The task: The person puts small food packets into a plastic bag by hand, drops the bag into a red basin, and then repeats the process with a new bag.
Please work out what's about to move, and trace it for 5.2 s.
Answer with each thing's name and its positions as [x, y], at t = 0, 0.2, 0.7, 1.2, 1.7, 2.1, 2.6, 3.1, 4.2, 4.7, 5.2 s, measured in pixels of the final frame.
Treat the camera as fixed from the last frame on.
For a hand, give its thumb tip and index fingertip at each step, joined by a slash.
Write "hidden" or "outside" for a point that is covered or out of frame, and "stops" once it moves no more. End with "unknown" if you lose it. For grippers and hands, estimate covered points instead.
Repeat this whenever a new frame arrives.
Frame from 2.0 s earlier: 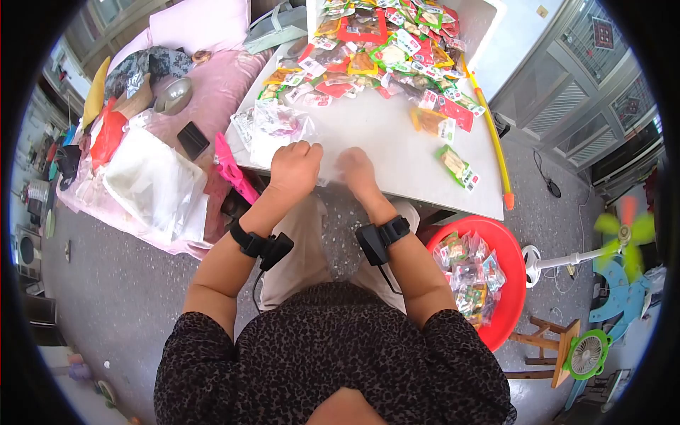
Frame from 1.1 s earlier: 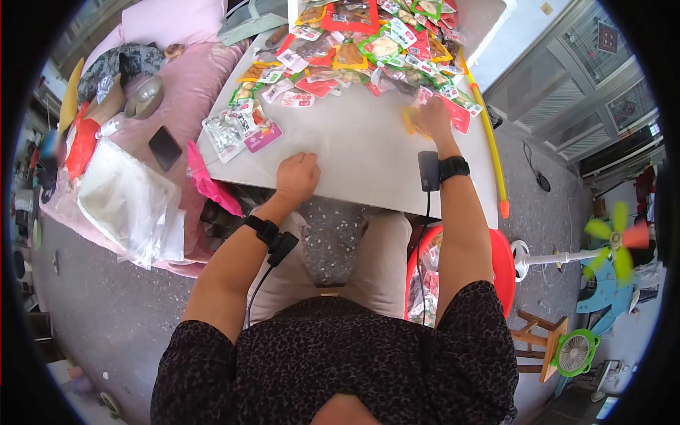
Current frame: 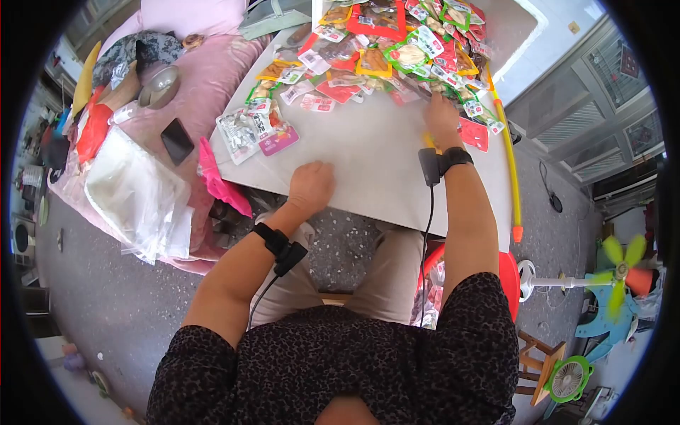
clear plastic zip bag: [312, 148] [313, 146] [327, 153] [341, 155] [344, 158] [343, 158] [344, 159] [342, 161] [349, 168] stops
clear packet of dark food with white label: [416, 87] [423, 83] [407, 176] [410, 184] [390, 177] [390, 183] [390, 193] [390, 199] [407, 212] [413, 213] [399, 210]
left hand: [329, 177]/[330, 171] [330, 177]/[331, 170] [344, 176]/[341, 172] [356, 183]/[353, 182] [355, 187]/[354, 186] [355, 189]/[354, 187] [357, 192]/[355, 187] [358, 189]/[353, 185] [359, 186]/[355, 184] [361, 192]/[357, 191] [370, 196]/[367, 194]
right hand: [429, 106]/[434, 98] [436, 99]/[439, 94] [422, 183]/[423, 177] [417, 195]/[415, 189] [408, 164]/[422, 137] [397, 175]/[406, 145] [415, 189]/[412, 170] [418, 203]/[411, 172] [441, 213]/[443, 209] [448, 218]/[450, 213] [433, 214]/[435, 210]

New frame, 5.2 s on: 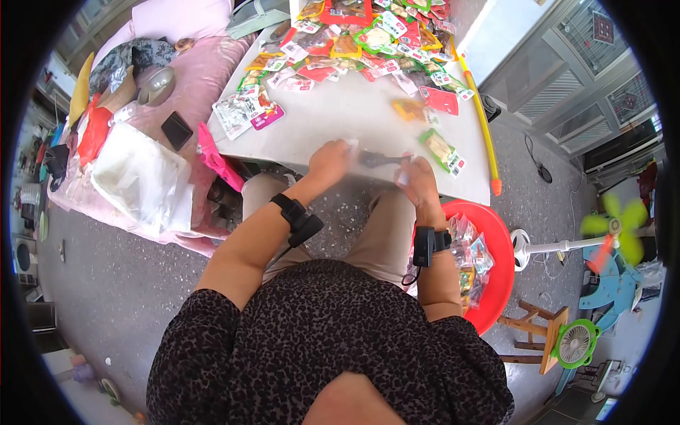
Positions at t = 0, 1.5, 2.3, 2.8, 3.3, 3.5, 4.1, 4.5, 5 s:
clear packet of dark food with white label: [372, 158] [323, 119] [321, 117] [323, 120] stops
clear packet of dark food with white label: hidden [416, 77] [411, 73] [399, 134] [363, 171] [363, 185] [398, 172] [393, 163] [366, 159]
left hand: [346, 151]/[344, 150] [347, 152]/[345, 151] [346, 153]/[344, 151] [364, 152]/[360, 141] [351, 165]/[359, 159] [350, 176]/[359, 171] [353, 163]/[347, 153] [349, 156]/[345, 157] [360, 159]/[356, 157]
right hand: [403, 161]/[405, 158] [401, 104]/[403, 103] [409, 88]/[410, 89] [426, 118]/[425, 119] [355, 193]/[360, 180] [397, 180]/[404, 172] [425, 187]/[423, 182] [422, 181]/[418, 176] [394, 170]/[389, 166]

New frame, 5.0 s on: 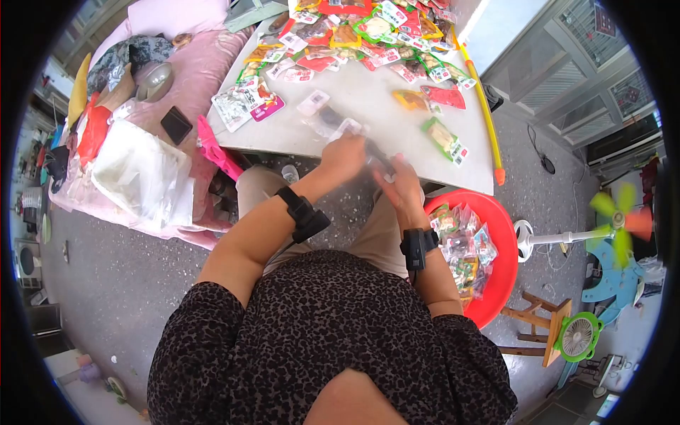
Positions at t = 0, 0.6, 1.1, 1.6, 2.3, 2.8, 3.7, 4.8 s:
clear packet of dark food with white label: [368, 148] [324, 126] [319, 122] [320, 118] hidden hidden hidden hidden
clear packet of dark food with white label: hidden hidden hidden [414, 63] [405, 69] [385, 168] [406, 168] [361, 145]
left hand: [362, 148]/[358, 146] [362, 151]/[362, 148] [356, 164]/[354, 135] [352, 164]/[354, 134] [359, 156]/[355, 125] [380, 172]/[382, 168] [360, 162]/[355, 155] [361, 157]/[357, 154]
right hand: [396, 159]/[391, 154] [361, 146]/[358, 147] [405, 104]/[406, 102] [410, 75]/[411, 71] [432, 57]/[432, 58] [413, 149]/[415, 138] [428, 189]/[425, 190] [391, 155]/[386, 155]

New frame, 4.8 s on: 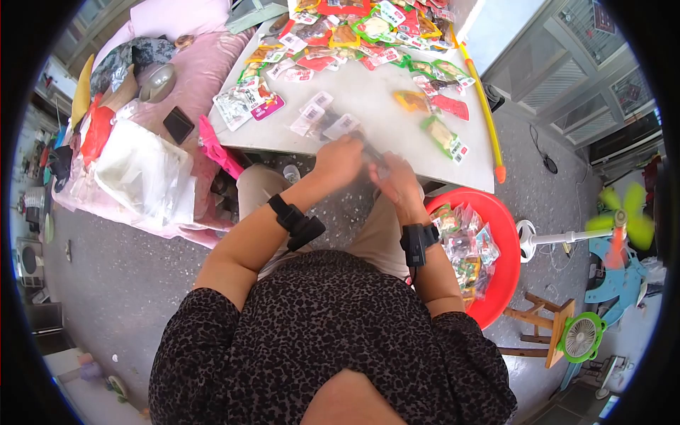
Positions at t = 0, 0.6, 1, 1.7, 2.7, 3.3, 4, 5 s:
clear plastic zip bag: [326, 124] [322, 123] [318, 122] [328, 115] [350, 124] [332, 163] [338, 194] [342, 192]
clear packet of dark food with white label: [359, 142] [328, 125] hidden hidden hidden hidden hidden hidden
left hand: [359, 154]/[355, 151] [352, 155]/[348, 152] [342, 169]/[343, 154] [337, 125]/[337, 123] [312, 101]/[309, 99] [315, 125]/[311, 126] [331, 160]/[337, 157] [334, 171]/[334, 171]
right hand: [389, 151]/[384, 152] [358, 140]/[355, 140] [372, 148]/[372, 144] [388, 135]/[391, 121] [397, 106]/[396, 109] [355, 168]/[362, 145] [363, 182]/[361, 179] [374, 199]/[373, 185]

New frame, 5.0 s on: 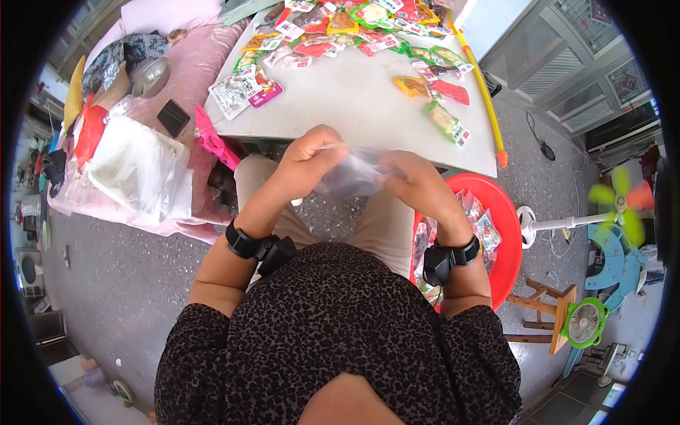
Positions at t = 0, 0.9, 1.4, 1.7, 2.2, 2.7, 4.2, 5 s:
clear plastic zip bag: [350, 174] [351, 201] [478, 208] [478, 258] [473, 299] [472, 297] hidden hidden
left hand: [342, 151]/[342, 151] [347, 168]/[351, 167] [285, 157]/[285, 154] [275, 166]/[274, 161] [278, 168]/[277, 162] [278, 168]/[276, 162] [198, 156]/[194, 151] [149, 176]/[148, 175]
right hand: [384, 180]/[383, 166] [379, 199]/[386, 198] [501, 216]/[503, 212] [492, 264]/[498, 261] [486, 308]/[485, 307] [487, 305]/[486, 306] [380, 182]/[379, 173] [382, 181]/[381, 173]

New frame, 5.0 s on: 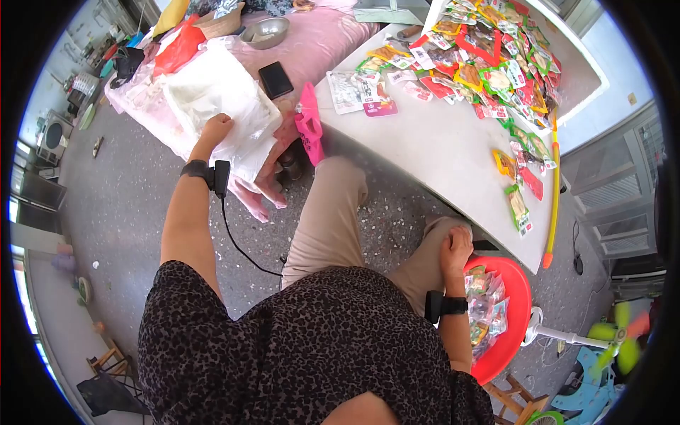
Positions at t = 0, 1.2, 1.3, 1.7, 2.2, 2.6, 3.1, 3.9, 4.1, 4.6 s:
clear plastic zip bag: [221, 106] [222, 92] [239, 84] [361, 182] [362, 210] [363, 212] [372, 203] [405, 133] [407, 148] [430, 118]
left hand: [231, 123]/[229, 121] [225, 97]/[223, 100] [254, 101]/[252, 103] [378, 202]/[376, 199] [387, 215]/[388, 215] [387, 220]/[387, 221] [394, 215]/[394, 198] [415, 177]/[421, 160] [420, 179]/[422, 162] [429, 145]/[432, 139]
right hand: [449, 238]/[453, 231] [450, 237]/[453, 231] [450, 237]/[453, 230] [403, 210]/[402, 204] [395, 216]/[392, 213] [394, 214]/[390, 215] [402, 207]/[397, 209] [418, 168]/[414, 169] [422, 168]/[418, 169] [444, 164]/[440, 166]

